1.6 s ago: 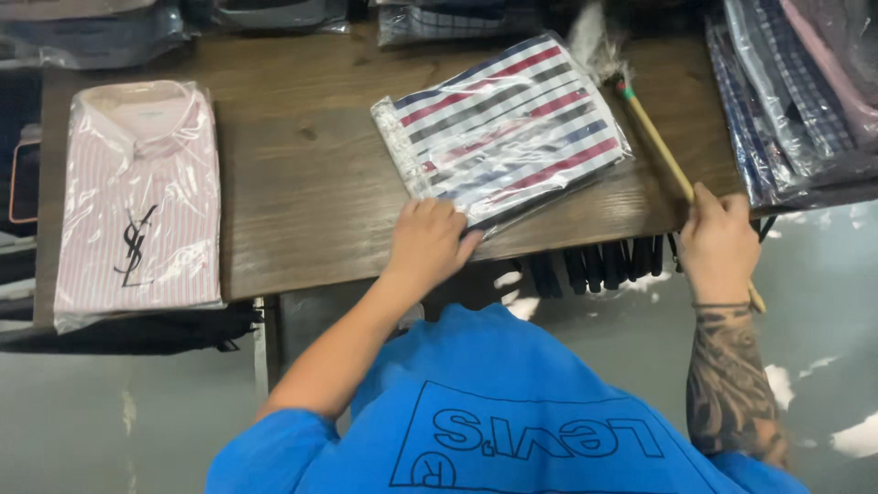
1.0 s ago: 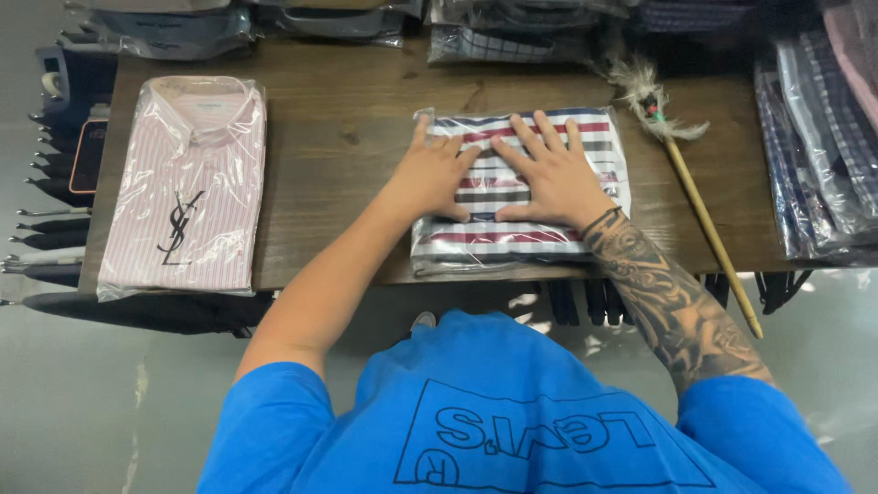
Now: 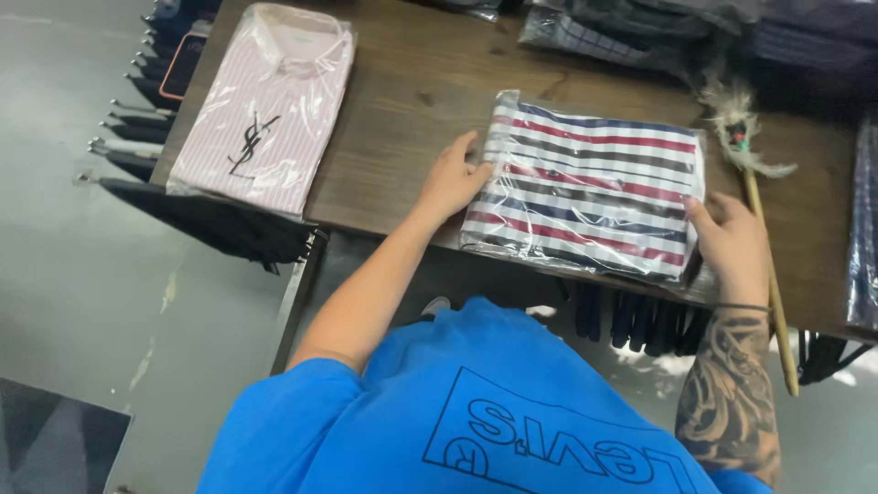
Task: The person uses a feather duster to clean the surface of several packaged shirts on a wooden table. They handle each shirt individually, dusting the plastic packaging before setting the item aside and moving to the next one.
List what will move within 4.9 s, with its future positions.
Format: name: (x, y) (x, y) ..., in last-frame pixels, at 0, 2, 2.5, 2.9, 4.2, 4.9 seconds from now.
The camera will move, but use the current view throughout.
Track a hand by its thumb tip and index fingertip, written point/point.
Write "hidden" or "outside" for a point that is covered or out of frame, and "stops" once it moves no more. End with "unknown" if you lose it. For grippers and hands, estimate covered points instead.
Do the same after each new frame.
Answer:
feather duster with wooden handle: (757, 213) (757, 213) (757, 213) (757, 213) (705, 263) (607, 284)
packaged red, navy and white striped shirt: (586, 192) (242, 89) stops
packaged black buttoned shirt: hidden outside outside hidden (527, 154) (494, 134)
left hand: (489, 172)/(475, 136) (355, 179)/(367, 177) (515, 269)/(522, 273) (521, 212)/(547, 204) (480, 78)/(503, 63) (471, 267)/(475, 250)
right hand: (691, 206)/(701, 201) outside outside unknown

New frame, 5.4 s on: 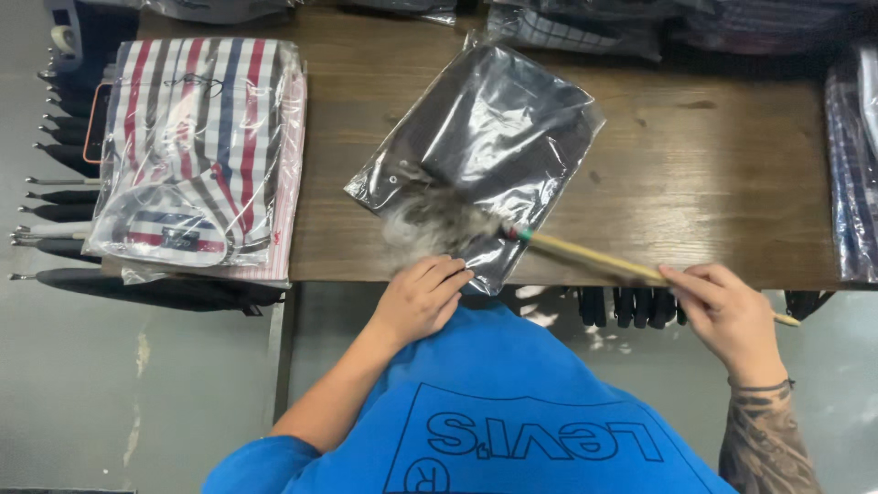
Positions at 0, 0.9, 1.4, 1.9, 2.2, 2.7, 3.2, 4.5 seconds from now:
feather duster with wooden handle: (576, 251) (623, 119) (624, 226) (598, 164) (641, 262) (685, 253) (678, 232) (608, 265)
packaged black buttoned shirt: (477, 162) (469, 169) (457, 162) (450, 196) (447, 192) (450, 194) (466, 144) (521, 170)
left hand: (463, 297)/(472, 283) (464, 247)/(442, 189) (428, 246)/(411, 166) (380, 255)/(403, 182) (383, 256)/(401, 177) (356, 198)/(340, 165) (374, 116)/(369, 78) (480, 282)/(476, 278)
right hand: (684, 291)/(670, 270) (717, 202)/(707, 171) (715, 314)/(707, 289) (669, 265)/(662, 240) (722, 366)/(713, 346) (744, 342)/(737, 322) (751, 329)/(752, 310) (706, 336)/(695, 301)

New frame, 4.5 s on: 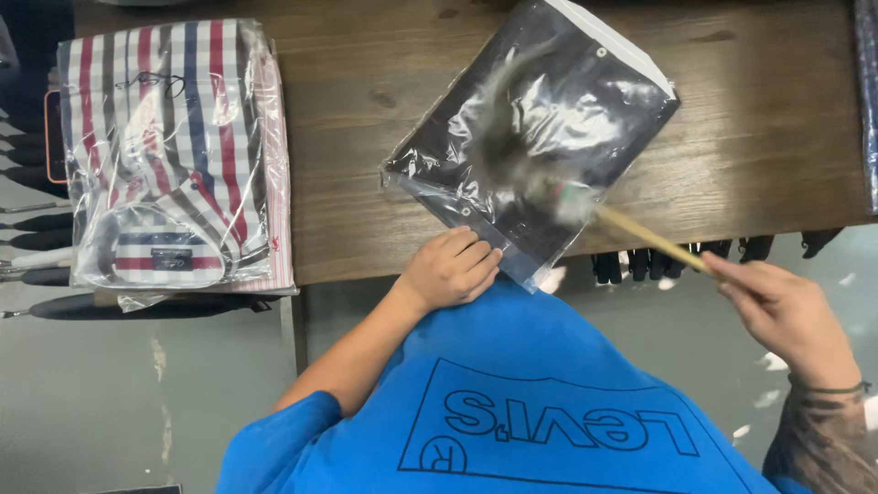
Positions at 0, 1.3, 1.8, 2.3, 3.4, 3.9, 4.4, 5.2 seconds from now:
feather duster with wooden handle: (631, 228) (775, 142) stops
packaged black buttoned shirt: (535, 140) (540, 134) (558, 167) (562, 186) (560, 184) (547, 110) (226, 122) (104, 150)
left hand: (502, 267)/(497, 263) (461, 211)/(424, 162) (504, 251)/(452, 173) (522, 254)/(501, 167) (442, 147)/(427, 126) (364, 231)/(353, 213) (223, 299)/(218, 292) (258, 285)/(250, 280)
right hand: (738, 291)/(725, 255) (695, 235)/(709, 199) (525, 315)/(509, 295) (524, 246)/(507, 162) (669, 174)/(669, 160) (727, 50)/(724, 91) outside (429, 129)/(438, 133)

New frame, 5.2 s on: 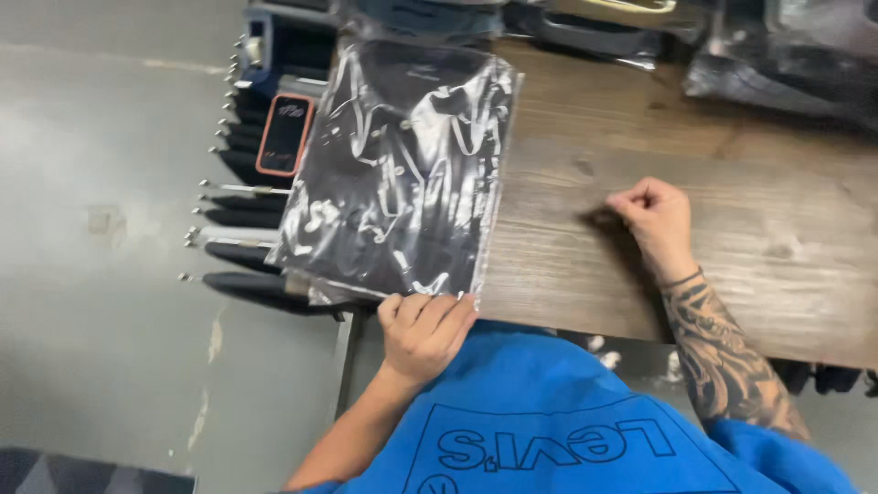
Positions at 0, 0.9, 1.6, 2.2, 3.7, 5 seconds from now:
packaged white shirt with blue-lined collar: hidden outside outside (763, 268) (818, 274) (795, 255)
left hand: (478, 313)/(474, 307) (775, 377)/(732, 362) (662, 245)/(681, 241) (634, 286)/(649, 245) (681, 297)/(684, 270) (704, 336)/(700, 248)
right hand: (614, 202)/(622, 208) outside outside outside outside outside

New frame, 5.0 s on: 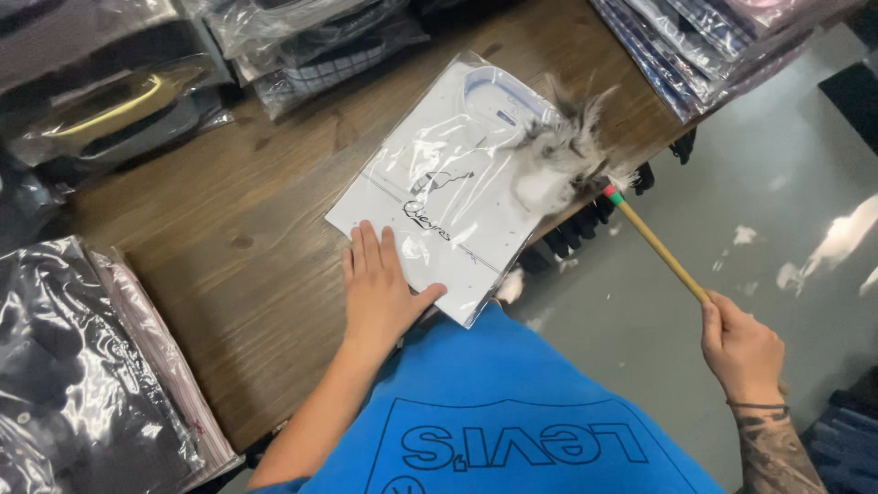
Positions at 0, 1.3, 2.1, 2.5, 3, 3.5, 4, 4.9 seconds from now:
feather duster with wooden handle: (642, 229) (597, 178) (614, 188) (651, 229) (692, 152) (627, 146) (648, 137) (534, 166)
packaged white shirt with blue-lined collar: (450, 185) (406, 226) (409, 220) (411, 220) (416, 221) (425, 196) (402, 200) (385, 213)
left hand: (448, 295)/(386, 234) (374, 316)/(324, 246) (372, 312)/(321, 242) (374, 310)/(322, 243) (324, 255)/(270, 242) (297, 221)/(286, 198) (410, 294)/(430, 286) (403, 321)/(412, 334)
right hand: (714, 313)/(707, 302) (688, 229)/(678, 220) (710, 237)/(700, 228) (770, 249)/(760, 243) (740, 214)/(720, 237) (679, 226)/(658, 237) (686, 232)/(667, 232) (630, 226)/(617, 204)

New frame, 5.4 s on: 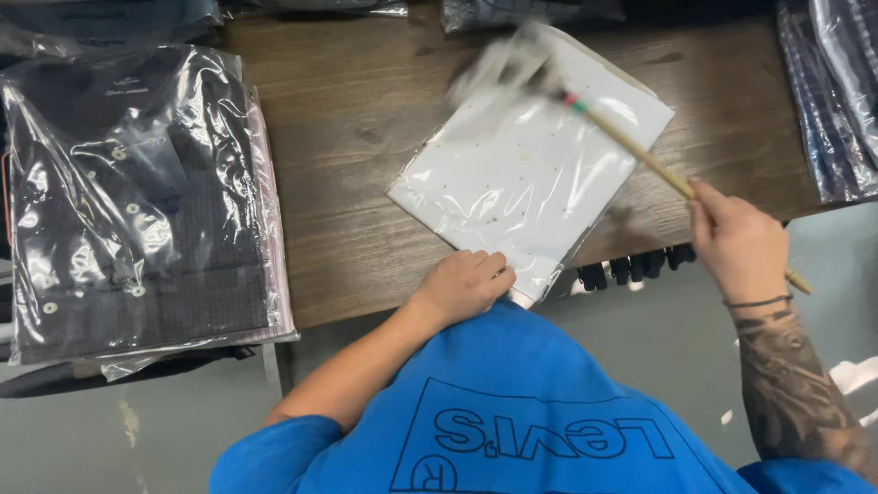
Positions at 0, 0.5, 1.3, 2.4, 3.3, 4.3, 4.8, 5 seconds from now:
feather duster with wooden handle: (624, 141) (697, 242) (741, 152) stops
packaged white shirt with blue-lined collar: (532, 162) (540, 164) (557, 233) (486, 199) (498, 210) (169, 214) (75, 218) (75, 218)
left hand: (491, 279)/(495, 288) (506, 280)/(500, 286) (386, 338)/(377, 326) (453, 273)/(437, 185) (385, 235)/(361, 203) outside outside (90, 374)/(85, 387)
right hand: (682, 221)/(680, 201) (768, 323)/(761, 300) (644, 222)/(660, 161) (487, 254)/(459, 173) (596, 178)/(595, 142) (318, 178)/(303, 150) (349, 231)/(369, 233) (483, 233)/(501, 261)

